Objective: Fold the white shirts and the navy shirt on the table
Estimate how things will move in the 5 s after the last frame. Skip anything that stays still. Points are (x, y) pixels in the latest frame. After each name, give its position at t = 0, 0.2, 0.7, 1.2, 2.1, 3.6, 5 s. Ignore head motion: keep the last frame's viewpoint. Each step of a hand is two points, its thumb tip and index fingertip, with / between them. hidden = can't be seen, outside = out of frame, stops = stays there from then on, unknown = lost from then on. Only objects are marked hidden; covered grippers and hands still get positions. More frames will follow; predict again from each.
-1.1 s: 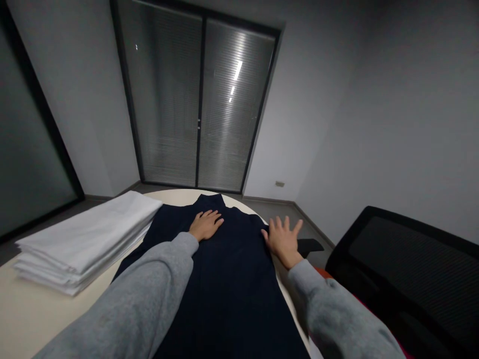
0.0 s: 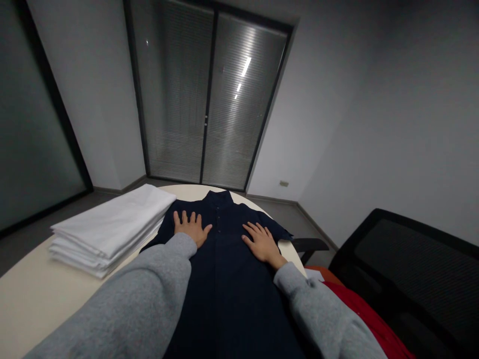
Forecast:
left hand: (211, 224)/(200, 215) (211, 224)/(201, 216) (210, 224)/(201, 216) (220, 233)/(222, 226) (219, 233)/(219, 232) stops
right hand: (243, 236)/(243, 225) (243, 236)/(243, 225) (243, 236)/(244, 226) (244, 235)/(244, 226) (246, 235)/(245, 226) (246, 235)/(245, 227) (254, 229)/(253, 225)

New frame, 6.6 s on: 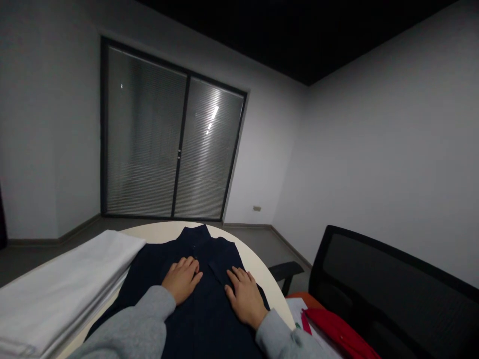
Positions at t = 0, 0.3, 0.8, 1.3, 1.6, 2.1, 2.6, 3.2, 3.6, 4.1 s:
navy shirt: (201, 301) (191, 281) stops
left hand: (202, 272)/(199, 273) (240, 261)/(240, 259) (243, 263)/(245, 256) (243, 259)/(243, 257) (241, 256)/(241, 256) (239, 261)/(240, 255) (232, 257)/(235, 253) (224, 251)/(229, 246) stops
right hand: (227, 287)/(227, 272) (227, 288)/(228, 270) (244, 300)/(245, 281) (258, 307)/(255, 287) (258, 296)/(255, 278) (246, 272)/(245, 260) (231, 270)/(238, 259) (224, 264)/(226, 252) stops

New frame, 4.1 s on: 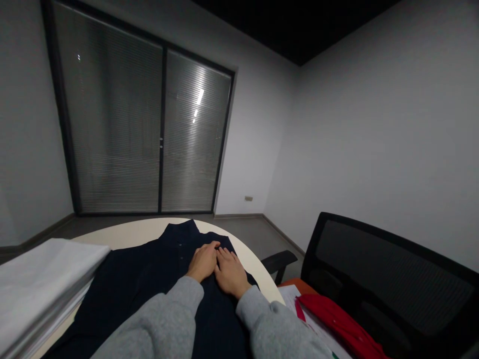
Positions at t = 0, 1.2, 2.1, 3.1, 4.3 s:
right hand: (214, 263)/(215, 250) (216, 259)/(214, 251) (217, 260)/(214, 251) (217, 262)/(215, 249) (220, 254)/(225, 243)

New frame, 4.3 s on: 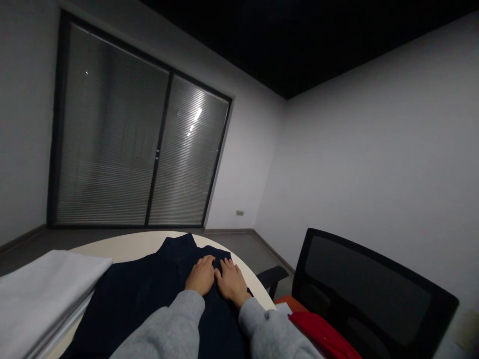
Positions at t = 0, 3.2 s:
navy shirt: (166, 303) (181, 309)
left hand: (211, 267)/(215, 260) (166, 249)/(162, 242)

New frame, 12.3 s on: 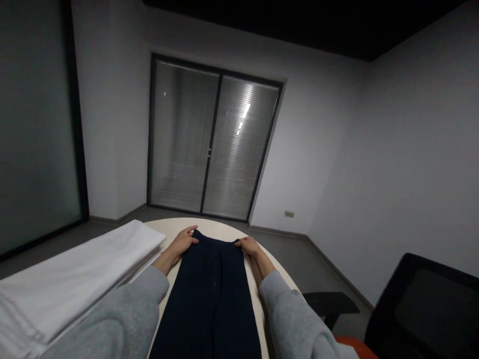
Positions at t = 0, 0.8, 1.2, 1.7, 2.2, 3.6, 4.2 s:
navy shirt: (210, 301) outside outside outside outside hidden hidden
left hand: (199, 242)/(198, 227) (182, 283)/(199, 275) (173, 307)/(190, 295) (169, 327)/(190, 311) (169, 325)/(191, 307) unknown

